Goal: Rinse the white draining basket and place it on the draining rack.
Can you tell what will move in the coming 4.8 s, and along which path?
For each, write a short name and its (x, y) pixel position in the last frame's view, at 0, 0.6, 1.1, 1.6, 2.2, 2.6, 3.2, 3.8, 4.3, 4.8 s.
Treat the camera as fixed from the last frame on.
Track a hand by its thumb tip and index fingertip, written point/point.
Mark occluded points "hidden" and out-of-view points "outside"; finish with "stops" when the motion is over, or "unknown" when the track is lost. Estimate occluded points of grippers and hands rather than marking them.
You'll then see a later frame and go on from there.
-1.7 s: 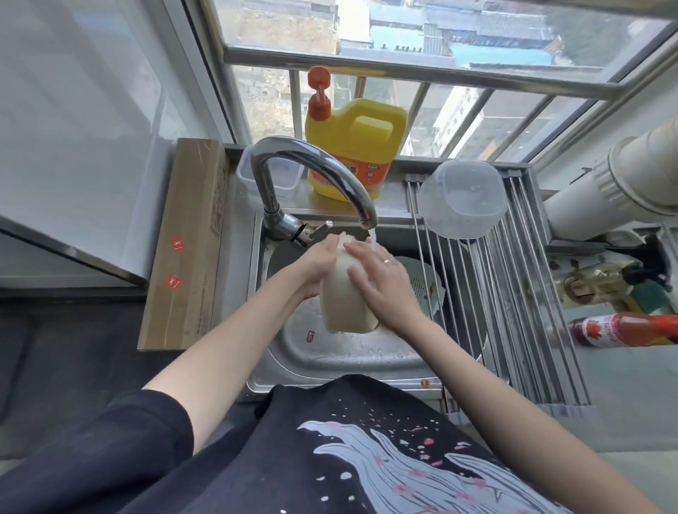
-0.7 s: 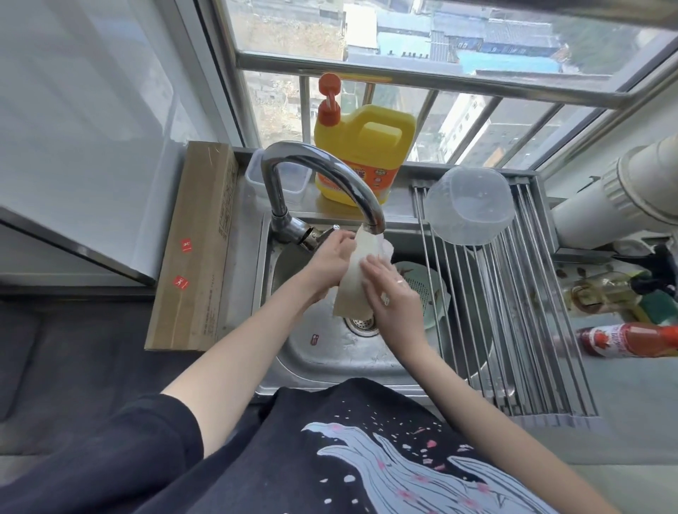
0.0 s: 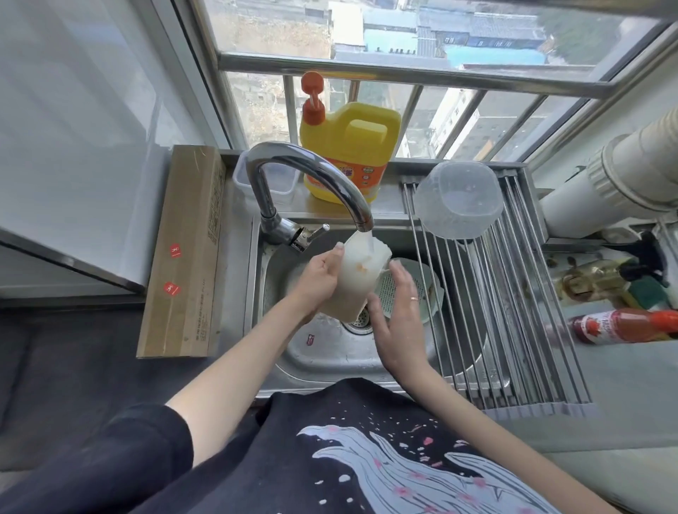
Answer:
white draining basket: (356, 277) (339, 293) (349, 287) (337, 291) (346, 291) (347, 261) (360, 287) (335, 296) (349, 273) (351, 266)
left hand: (341, 241)/(357, 265) (340, 244)/(340, 274) (347, 243)/(334, 278) (334, 229)/(346, 250) (351, 234)/(350, 252) (344, 252)/(354, 244) (366, 310)/(371, 282) (350, 306)/(357, 294) (336, 318)/(345, 302) (311, 259)/(313, 260)
right hand: (369, 293)/(390, 262) (350, 264)/(357, 244) (363, 245)/(351, 270) (337, 256)/(344, 238) (363, 242)/(366, 251) (373, 260)/(394, 253) (375, 306)/(401, 262) (347, 273)/(345, 249) (360, 232)/(355, 245) (385, 223)/(371, 239)

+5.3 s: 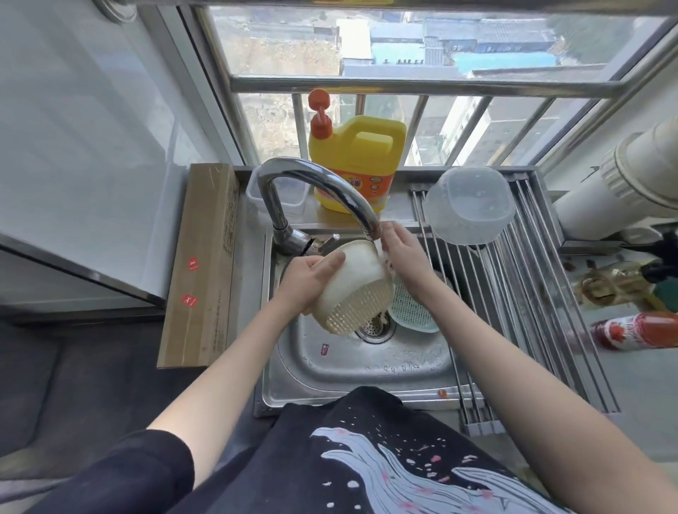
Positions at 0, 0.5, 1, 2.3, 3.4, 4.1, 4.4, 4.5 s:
white draining basket: (353, 286) (344, 276) (347, 259) (381, 280) (374, 286) (408, 289) (391, 286) (390, 290)
left hand: (343, 252)/(327, 277) (312, 252)/(335, 264) (329, 267)/(337, 266) (378, 244)/(383, 265) (345, 293)/(344, 286) (378, 245)/(370, 249) (342, 276)/(336, 289) (329, 285)/(330, 290)
right hand: (382, 224)/(367, 231) (400, 250)/(378, 244) (398, 251)/(395, 221) (423, 272)/(388, 279) (405, 292)/(413, 261) (431, 313)/(440, 321) (424, 322)/(429, 324) (429, 326)/(428, 329)

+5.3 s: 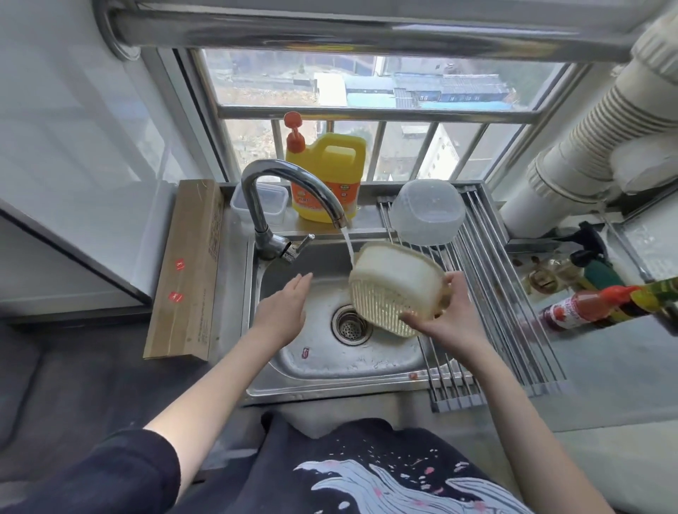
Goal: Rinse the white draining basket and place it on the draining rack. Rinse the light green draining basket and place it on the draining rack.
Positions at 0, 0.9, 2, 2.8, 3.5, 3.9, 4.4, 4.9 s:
white draining basket: (396, 287) (383, 316) (411, 322) (448, 268) stops
light green draining basket: (398, 281) (398, 281) (398, 281) (398, 281) (388, 293) (375, 303) (335, 291) (327, 295)
left hand: (295, 303)/(308, 269) (340, 325)/(344, 288) (386, 287)/(380, 303) (434, 266)/(411, 253) (308, 352)/(308, 359) (308, 349)/(311, 355) (322, 304)/(316, 320) (296, 291)/(299, 287)
right hand: (397, 318)/(431, 285) (399, 341)/(416, 307) (445, 303)/(434, 304) (472, 245)/(477, 242) (386, 336)/(385, 318) (383, 335)/(379, 338) (357, 347)/(354, 339) (360, 300)/(333, 285)

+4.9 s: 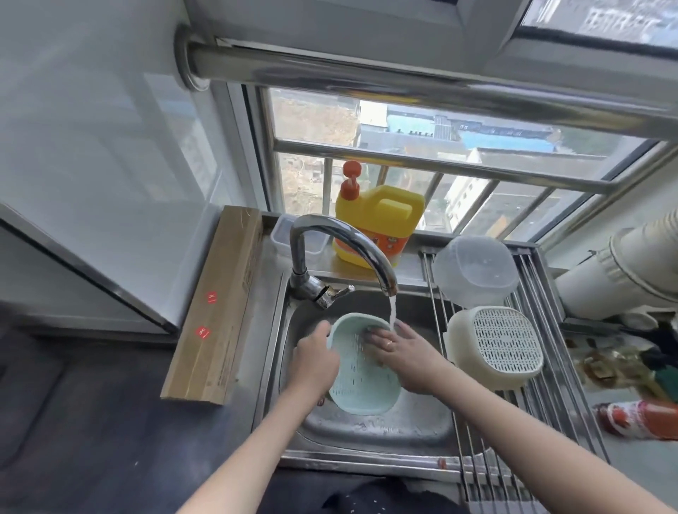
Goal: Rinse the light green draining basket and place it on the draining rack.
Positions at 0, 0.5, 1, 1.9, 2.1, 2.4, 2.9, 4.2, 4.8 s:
light green draining basket: (362, 364) (357, 345) (357, 348) (354, 352) (344, 347) (348, 353) (339, 363) (348, 371) (345, 354)
left hand: (327, 348)/(331, 345) (326, 331)/(331, 308) (325, 335)/(328, 318) (316, 337)/(320, 336) (308, 328)/(310, 328) (311, 340)/(313, 337) (307, 338)/(309, 337) (320, 343)/(313, 335) (304, 326)/(314, 322)
right hand: (392, 362)/(364, 340) (380, 362)/(362, 326) (377, 372)/(356, 341) (387, 347)/(366, 316) (384, 363)/(377, 345) (391, 355)/(370, 342) (390, 387)/(371, 381) (344, 325)/(356, 319) (399, 333)/(388, 330)

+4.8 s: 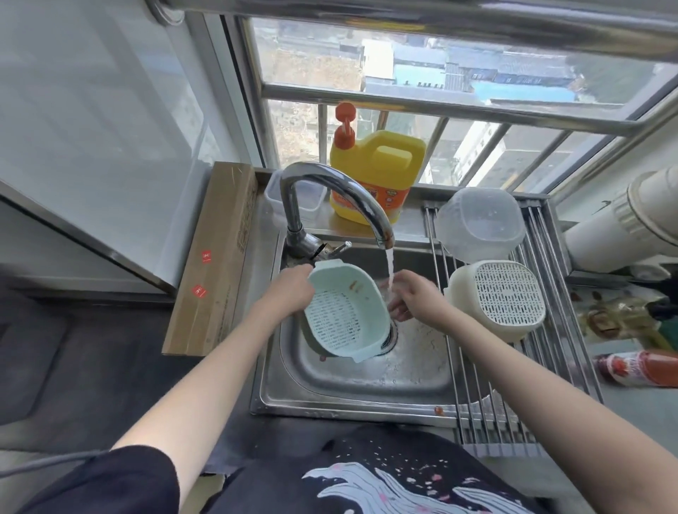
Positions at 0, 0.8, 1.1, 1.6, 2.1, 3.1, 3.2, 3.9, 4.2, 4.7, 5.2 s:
light green draining basket: (344, 311) (364, 308) (369, 304) (364, 301) (375, 291) (410, 257) (418, 261) (424, 272) (418, 269) (408, 266) (412, 305)
left hand: (302, 283)/(312, 280) (334, 263)/(342, 268) (339, 260)/(351, 268) (339, 260)/(348, 258) (345, 251)/(361, 240) (374, 283)/(377, 275) (382, 286)/(384, 276) (383, 290)/(389, 286) (375, 285)/(380, 280) (373, 297)/(375, 287) (373, 315)/(376, 324)
right hand: (398, 289)/(388, 286) (402, 317)/(388, 325) (407, 298)/(370, 283) (394, 342)/(366, 334) (384, 333)/(379, 311) (427, 304)/(433, 275) (414, 307)/(419, 291) (403, 319)/(400, 315) (400, 317)/(380, 286) (424, 313)/(436, 264) (451, 340)/(429, 309)

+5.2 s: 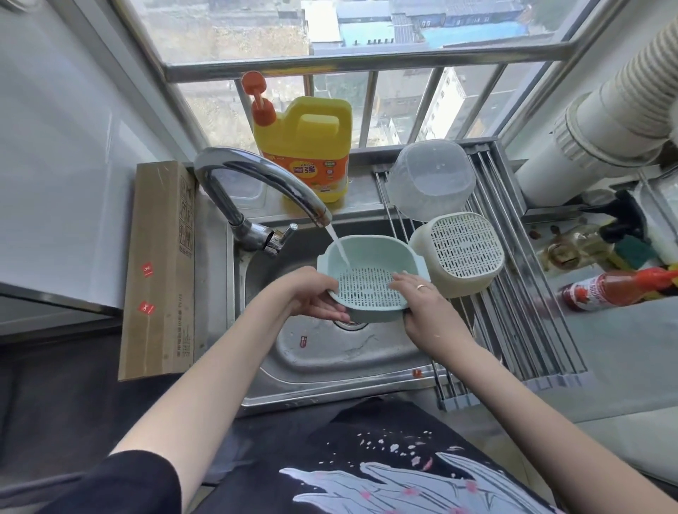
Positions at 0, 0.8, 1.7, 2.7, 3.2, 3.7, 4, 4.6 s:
light green draining basket: (371, 277) (355, 298) (328, 272) (314, 282) (333, 264) (334, 265) (323, 266) (325, 280)
left hand: (333, 296)/(338, 304) (327, 243)/(331, 241) (337, 224)/(345, 237) (318, 291)/(324, 249) (317, 249)/(332, 256) (314, 260)/(325, 265) (310, 245)/(322, 256) (317, 252)/(314, 283)
right hand: (414, 304)/(389, 277) (378, 288)/(382, 297) (340, 240)/(338, 221) (327, 245)/(333, 237) (368, 252)/(374, 225) (368, 229)/(372, 219) (316, 254)/(347, 235) (343, 243)/(349, 252)

